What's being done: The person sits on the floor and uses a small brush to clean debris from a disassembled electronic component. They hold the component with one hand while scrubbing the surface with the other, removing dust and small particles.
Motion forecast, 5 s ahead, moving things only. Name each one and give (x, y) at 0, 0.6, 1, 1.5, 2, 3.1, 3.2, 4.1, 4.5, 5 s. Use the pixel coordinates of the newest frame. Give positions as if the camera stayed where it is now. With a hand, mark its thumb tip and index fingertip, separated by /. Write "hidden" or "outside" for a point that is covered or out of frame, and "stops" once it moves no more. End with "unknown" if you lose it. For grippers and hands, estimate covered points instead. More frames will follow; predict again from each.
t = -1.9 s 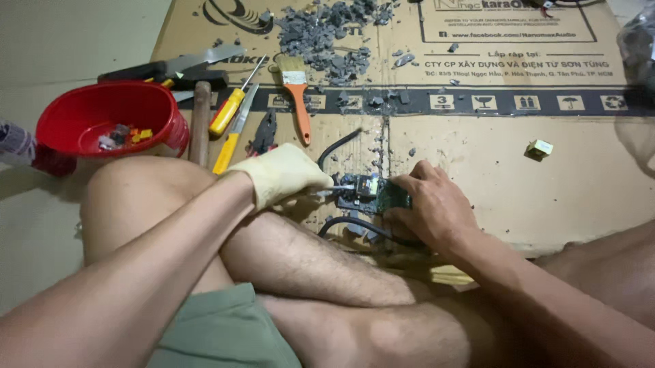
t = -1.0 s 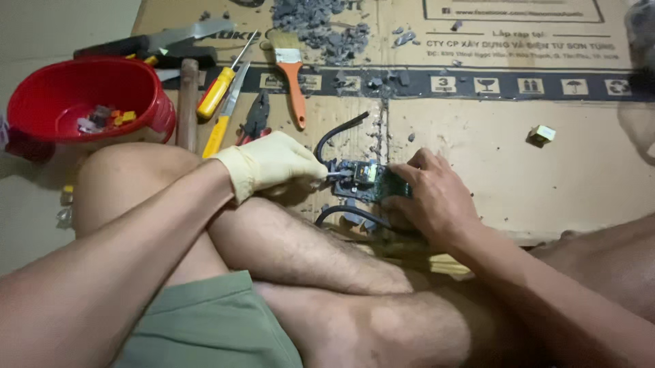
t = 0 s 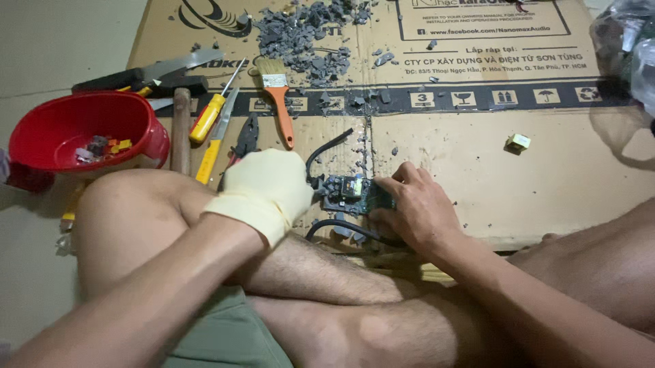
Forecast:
small thin metal screwdriver: (312, 185) (299, 190) (295, 186) (302, 190) hidden hidden hidden hidden hidden (303, 193)
left hand: (294, 180)/(293, 185) (288, 193)/(287, 197) (283, 186)/(284, 193) (288, 187)/(296, 190) (304, 172)/(303, 169) (296, 167)/(290, 167) (296, 170)/(289, 168) (312, 164)/(313, 160) (305, 186)/(307, 189) (289, 193)/(290, 201)
right hand: (376, 216)/(377, 181) (362, 214)/(369, 181) (313, 198)/(325, 176) (336, 188)/(350, 167) (345, 197)/(354, 179) (322, 192)/(329, 187) (321, 194)/(328, 187) (326, 194)/(333, 186) (324, 197)/(335, 184) (333, 188)/(342, 185)

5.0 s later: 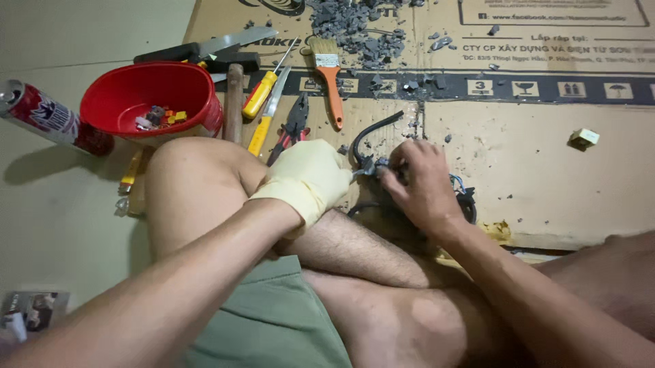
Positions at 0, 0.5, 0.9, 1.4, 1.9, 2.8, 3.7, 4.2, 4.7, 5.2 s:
small thin metal screwdriver: (356, 174) (356, 167) (356, 172) (353, 169) (351, 167) hidden (367, 173) (367, 178) (369, 181) (371, 185)
left hand: (343, 173)/(341, 182) (344, 171)/(346, 179) (345, 172)/(344, 180) (342, 165)/(338, 170) (337, 164)/(335, 171) (357, 175)/(355, 173) (353, 173)/(351, 185) (355, 175)/(351, 183) (362, 178)/(360, 170) (363, 184)/(359, 191)
right hand: (384, 172)/(393, 170) (385, 152)/(383, 147) (365, 181)/(380, 164) (371, 180)/(372, 164) (373, 180)/(376, 170) (394, 184)/(403, 164) (395, 184)/(404, 165) (393, 185)/(405, 165) (399, 190)/(403, 165) (403, 188)/(406, 164)

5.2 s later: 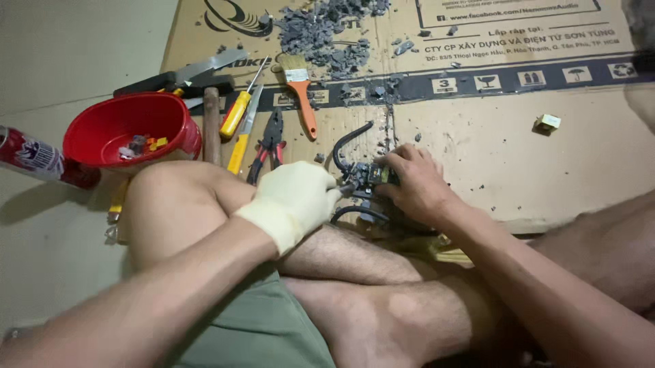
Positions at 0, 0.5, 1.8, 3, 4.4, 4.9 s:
green circuit board with black cables: (389, 183) (384, 187) (377, 192) (379, 195) (380, 197) (385, 194)
small thin metal screwdriver: (343, 189) (335, 186) (330, 183) hidden (325, 167) (331, 172)
left hand: (334, 189)/(333, 196) (324, 185)/(327, 194) (320, 185)/(323, 191) (325, 177)/(325, 184) (318, 170)/(322, 171) (337, 180)/(335, 184)
right hand: (379, 189)/(379, 166) (348, 187)/(357, 168) (352, 175)/(349, 167) (352, 173)/(347, 165) (362, 127)/(376, 114) (404, 212)/(405, 179)

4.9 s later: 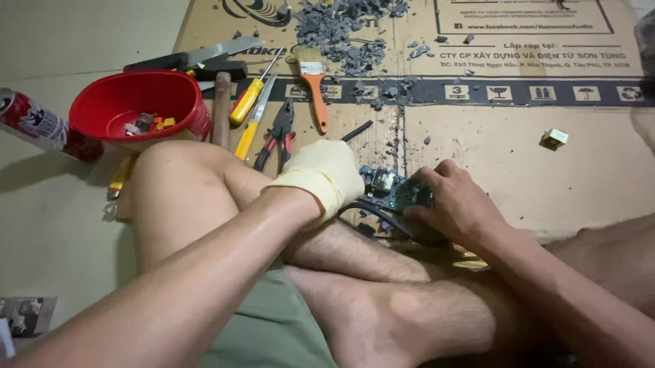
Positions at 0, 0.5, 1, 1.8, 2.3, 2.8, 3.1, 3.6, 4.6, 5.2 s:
green circuit board with black cables: (395, 192) (393, 190) (393, 190) (390, 194) (392, 193) (393, 191) (393, 192) (411, 183) (416, 186) (417, 183)
small thin metal screwdriver: (343, 166) (348, 172) (352, 177) (348, 185) (352, 184) (360, 182) (365, 181) (373, 179) (377, 165) (380, 171)
left hand: (348, 175)/(344, 178) (379, 164)/(372, 165) (341, 178)/(346, 176) (341, 187)/(331, 180) (343, 184)/(338, 180) (363, 190)/(366, 199) (345, 187)/(346, 202) (361, 183)/(364, 187) (366, 165)/(373, 170) (380, 182)/(380, 187)
right hand: (411, 213)/(414, 180) (410, 213)/(413, 184) (411, 214)/(414, 183) (407, 213)/(411, 182) (409, 213)/(412, 181) (408, 212)/(411, 182) (400, 213)/(413, 182) (402, 190)/(419, 188) (401, 192)/(414, 190) (400, 190)/(409, 198)

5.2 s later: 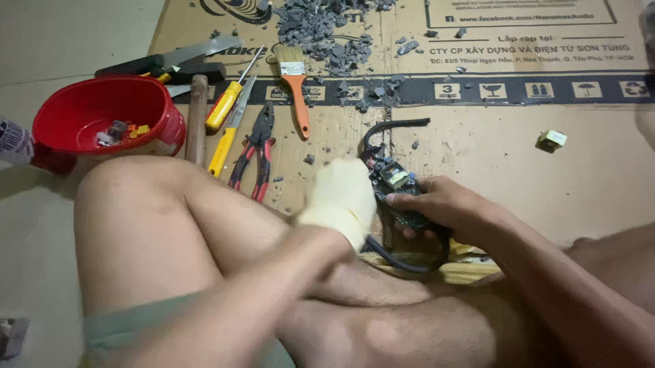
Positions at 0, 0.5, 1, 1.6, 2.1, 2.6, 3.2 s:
green circuit board with black cables: (401, 192) (402, 206) (395, 210) (394, 209) (399, 200) (396, 212) (396, 208)
left hand: (363, 190)/(364, 195) (356, 188)/(354, 194) (339, 195)/(337, 194) (362, 177)/(348, 175) (377, 168)/(370, 166) (354, 188)/(342, 188) (351, 190)/(347, 195)
right hand: (385, 199)/(396, 206) (385, 215)/(394, 215) (384, 221)/(396, 221) (375, 222)/(391, 228) (374, 215)/(395, 215) (383, 228)/(397, 224) (381, 220)/(395, 222)

